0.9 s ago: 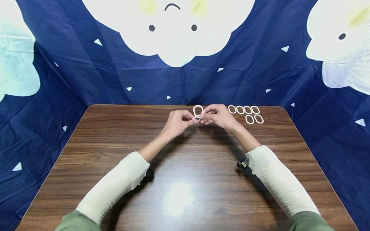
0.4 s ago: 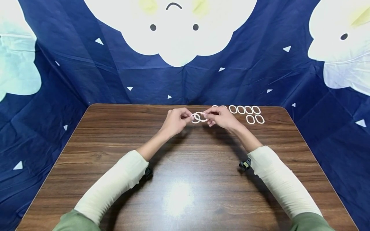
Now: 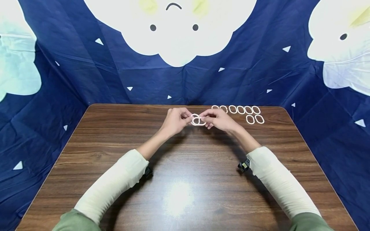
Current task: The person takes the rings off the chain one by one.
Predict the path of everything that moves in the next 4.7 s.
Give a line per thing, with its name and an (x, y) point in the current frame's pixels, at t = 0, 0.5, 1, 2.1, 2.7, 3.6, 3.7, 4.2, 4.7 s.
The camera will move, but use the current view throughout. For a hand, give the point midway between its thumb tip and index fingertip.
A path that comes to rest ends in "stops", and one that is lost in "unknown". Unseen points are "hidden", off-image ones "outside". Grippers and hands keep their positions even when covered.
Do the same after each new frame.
white plastic oval ring: (199, 121) (201, 125) (206, 127) (235, 123) (238, 121) (241, 119) stops
white plastic oval ring: (195, 119) (195, 120) (192, 118) (194, 127) (200, 128) (220, 127) (221, 127) (221, 127) (229, 124)
left hand: (188, 118) (189, 119) (186, 117) (187, 127) (193, 129) (214, 126) (215, 127) (218, 137) (227, 136)
right hand: (195, 119) (194, 122) (200, 123) (233, 125) (236, 123) (240, 121) (240, 121) (237, 123) (237, 124)

